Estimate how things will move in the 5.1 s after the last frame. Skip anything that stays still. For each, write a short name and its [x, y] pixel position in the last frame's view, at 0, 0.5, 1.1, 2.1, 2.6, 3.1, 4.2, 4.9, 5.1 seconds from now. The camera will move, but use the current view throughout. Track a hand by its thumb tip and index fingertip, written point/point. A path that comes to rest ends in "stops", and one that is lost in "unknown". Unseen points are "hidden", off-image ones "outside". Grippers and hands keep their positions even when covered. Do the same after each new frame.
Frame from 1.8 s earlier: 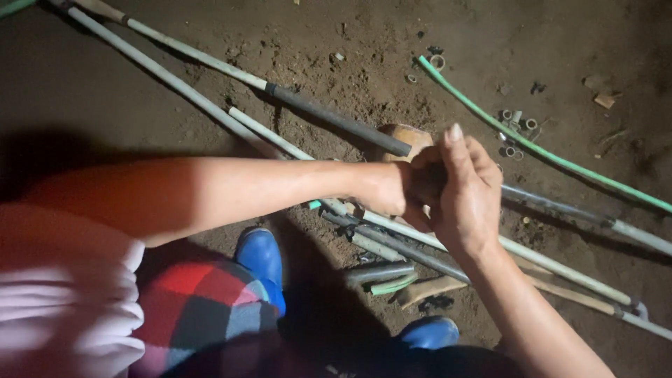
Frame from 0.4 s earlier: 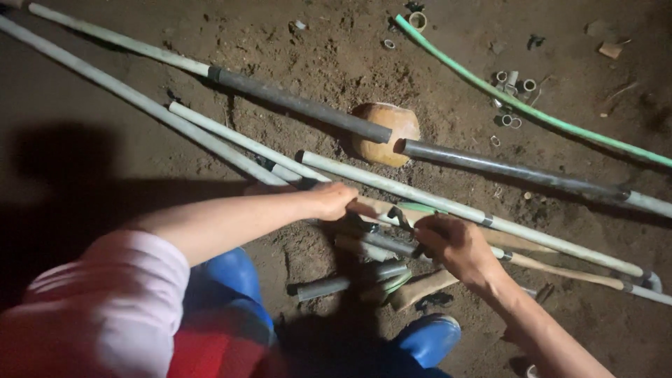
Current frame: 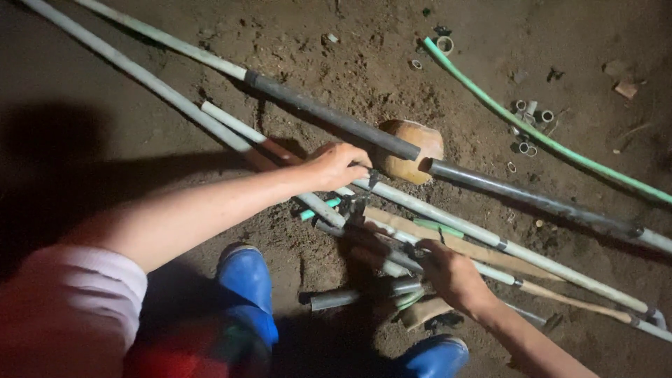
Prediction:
long grey PVC pipe: [152, 84] [152, 84] [152, 84] [150, 86] [172, 93] stops
black tape strip: [368, 181] [331, 196] [274, 218] [234, 202] [232, 204] [228, 191] [237, 199] stops
grey pipe fitting with black tape: hidden hidden [273, 199] [261, 201] stops
left hand: [365, 172]/[370, 170] [309, 198]/[312, 191] [255, 235]/[276, 217] [219, 206]/[234, 196] [217, 209]/[234, 196] [211, 194]/[227, 181] [236, 201]/[245, 177] [235, 206]/[241, 186] [228, 199]/[234, 181]
right hand: [421, 262]/[413, 248] [352, 224]/[354, 216] [251, 242]/[250, 231] [353, 192]/[361, 160] [303, 196]/[294, 179] [303, 179]/[300, 172] [331, 233]/[335, 225] [316, 224]/[328, 211] [317, 223]/[323, 211]

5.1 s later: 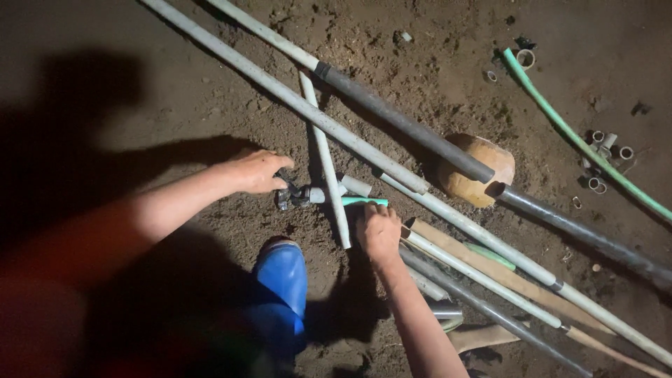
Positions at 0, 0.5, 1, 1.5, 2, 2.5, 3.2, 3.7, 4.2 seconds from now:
hacksaw blade with taped handle: hidden [367, 206] [367, 202] [380, 203] [369, 183] [407, 216] [497, 240] outside outside
black tape strip: [289, 189] [286, 189] hidden hidden hidden [293, 195] [367, 155] [581, 239] hidden
grey pipe fitting with black tape: [314, 195] [314, 195] hidden hidden hidden [315, 192] [328, 205] [328, 205] hidden
left hand: [282, 187]/[288, 168] [277, 175]/[283, 167] [346, 208]/[350, 185] [351, 170]/[346, 177] [351, 142]/[348, 150] [277, 188]/[281, 193] [366, 159]/[375, 148] [568, 232]/[577, 241] [414, 293]/[394, 258]
right hand: [359, 223]/[366, 211] [378, 213]/[378, 213] [369, 201]/[372, 197] [413, 202]/[414, 201] [366, 189]/[379, 168] [395, 192]/[402, 185] [486, 187]/[474, 214] outside/[659, 220] outside

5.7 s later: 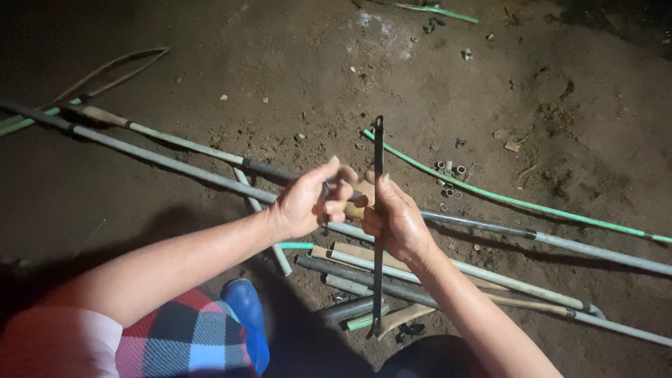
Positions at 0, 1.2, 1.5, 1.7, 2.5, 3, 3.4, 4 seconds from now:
hacksaw blade with taped handle: [378, 226] [379, 216] [377, 215] [374, 205] [375, 227] [391, 220] [400, 220] [399, 217]
black tape strip: [328, 200] [357, 198] [360, 199] [341, 202] [334, 205] [356, 187] [361, 189] [366, 201]
left hand: [336, 157]/[355, 175] [352, 177]/[353, 172] [363, 191]/[360, 180] [354, 180]/[350, 176] [346, 190]/[348, 212] [350, 199]/[348, 196] [352, 202]/[352, 200] [354, 216]/[351, 210]
right hand: [381, 177]/[365, 176] [347, 214]/[352, 205] [345, 214]/[349, 209] [356, 206]/[362, 189] [365, 213]/[353, 187] [389, 190]/[378, 171] [399, 185]/[392, 168] [387, 197]/[386, 174]

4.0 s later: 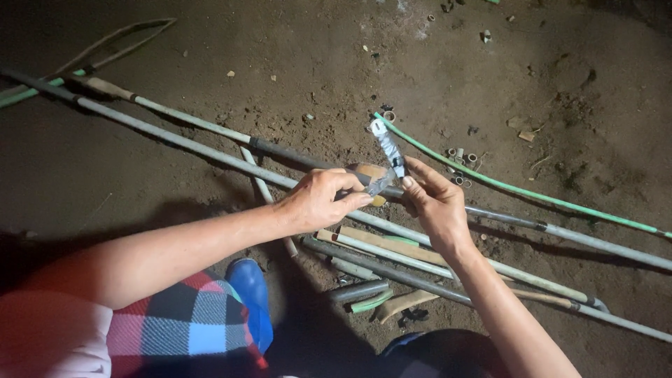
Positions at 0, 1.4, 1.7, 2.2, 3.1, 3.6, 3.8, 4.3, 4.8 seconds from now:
hacksaw blade with taped handle: [414, 202] [364, 218] [399, 215] [395, 214] [401, 208] [396, 215] [384, 221] [367, 213] [387, 208]
black tape strip: [380, 184] [330, 180] [343, 153] [341, 185] [367, 186] [354, 188] [348, 189] [333, 192] [358, 179]
left hand: [368, 198]/[364, 193] [336, 149]/[332, 131] [327, 160]/[325, 152] [367, 204]/[367, 166] [364, 197]/[363, 190] [378, 204]/[372, 214] [368, 183]/[365, 194] [351, 159]/[339, 154] [370, 195]/[373, 184]
right hand: [402, 180]/[402, 156] [349, 218]/[345, 196] [380, 194]/[378, 173] [377, 200]/[373, 178] [385, 193]/[389, 179] [372, 214]/[374, 209] [351, 222]/[354, 220] [352, 219]/[352, 202] [375, 193]/[374, 178]

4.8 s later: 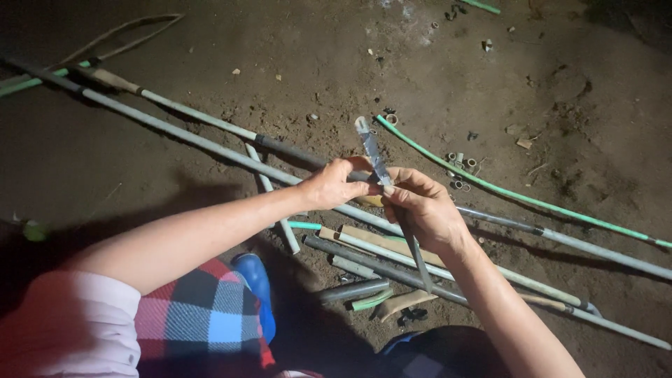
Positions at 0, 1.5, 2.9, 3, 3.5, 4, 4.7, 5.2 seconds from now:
hacksaw blade with taped handle: [396, 205] [381, 206] [386, 192] [383, 192] [367, 194] [399, 181] [392, 172] [382, 179]
left hand: [378, 193]/[382, 182] [373, 156]/[363, 151] [384, 204]/[375, 210] [385, 190]/[374, 196] [368, 153]/[358, 156] [368, 177]/[363, 162] [380, 176]/[380, 175] [376, 161]/[379, 159]
right hand: [385, 190]/[384, 175] [357, 206]/[359, 194] [382, 201]/[378, 193] [372, 205]/[368, 202] [343, 199]/[339, 184] [389, 164]/[391, 166] [384, 171]/[385, 167] [375, 185]/[376, 181]

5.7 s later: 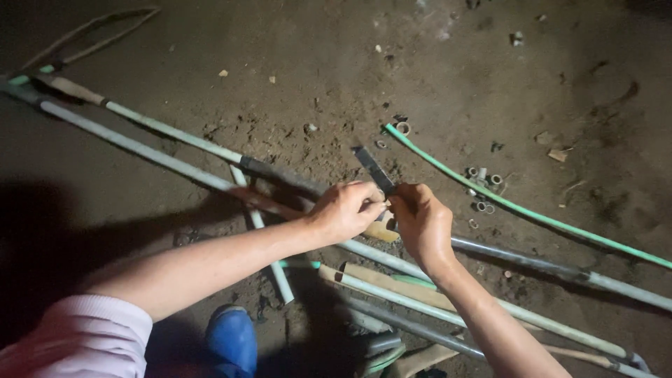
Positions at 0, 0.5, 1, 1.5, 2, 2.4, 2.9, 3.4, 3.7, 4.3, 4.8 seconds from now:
hacksaw blade with taped handle: [402, 208] [383, 223] [364, 239] [409, 270] [396, 271] [390, 274] [393, 257] [415, 264] [400, 266] [383, 269] [384, 263]
black tape strip: [384, 197] hidden hidden hidden hidden [321, 228] [367, 232] [378, 243] [372, 242] [359, 243] [356, 244]
grey pipe fitting with black tape: [256, 265] [256, 265] [256, 265] [254, 266] [269, 254] [329, 235] hidden hidden hidden hidden hidden
left hand: [380, 204]/[381, 204] [370, 215]/[371, 210] [337, 182]/[334, 188] [223, 271]/[238, 264] [262, 265]/[261, 255] [313, 230]/[311, 237] [367, 238]/[362, 240] [362, 237]/[364, 236] [373, 256]/[376, 239] [356, 241]/[358, 240] [357, 260]/[355, 266]
right hand: [391, 200]/[396, 196] [371, 230]/[379, 218] [366, 247]/[364, 233] [388, 249]/[390, 246] [384, 261]/[385, 247] [382, 261]/[384, 254] [389, 251]/[392, 243] [412, 247]/[412, 243] [399, 250]/[399, 244] [382, 269]/[378, 260] [382, 263]/[380, 255]

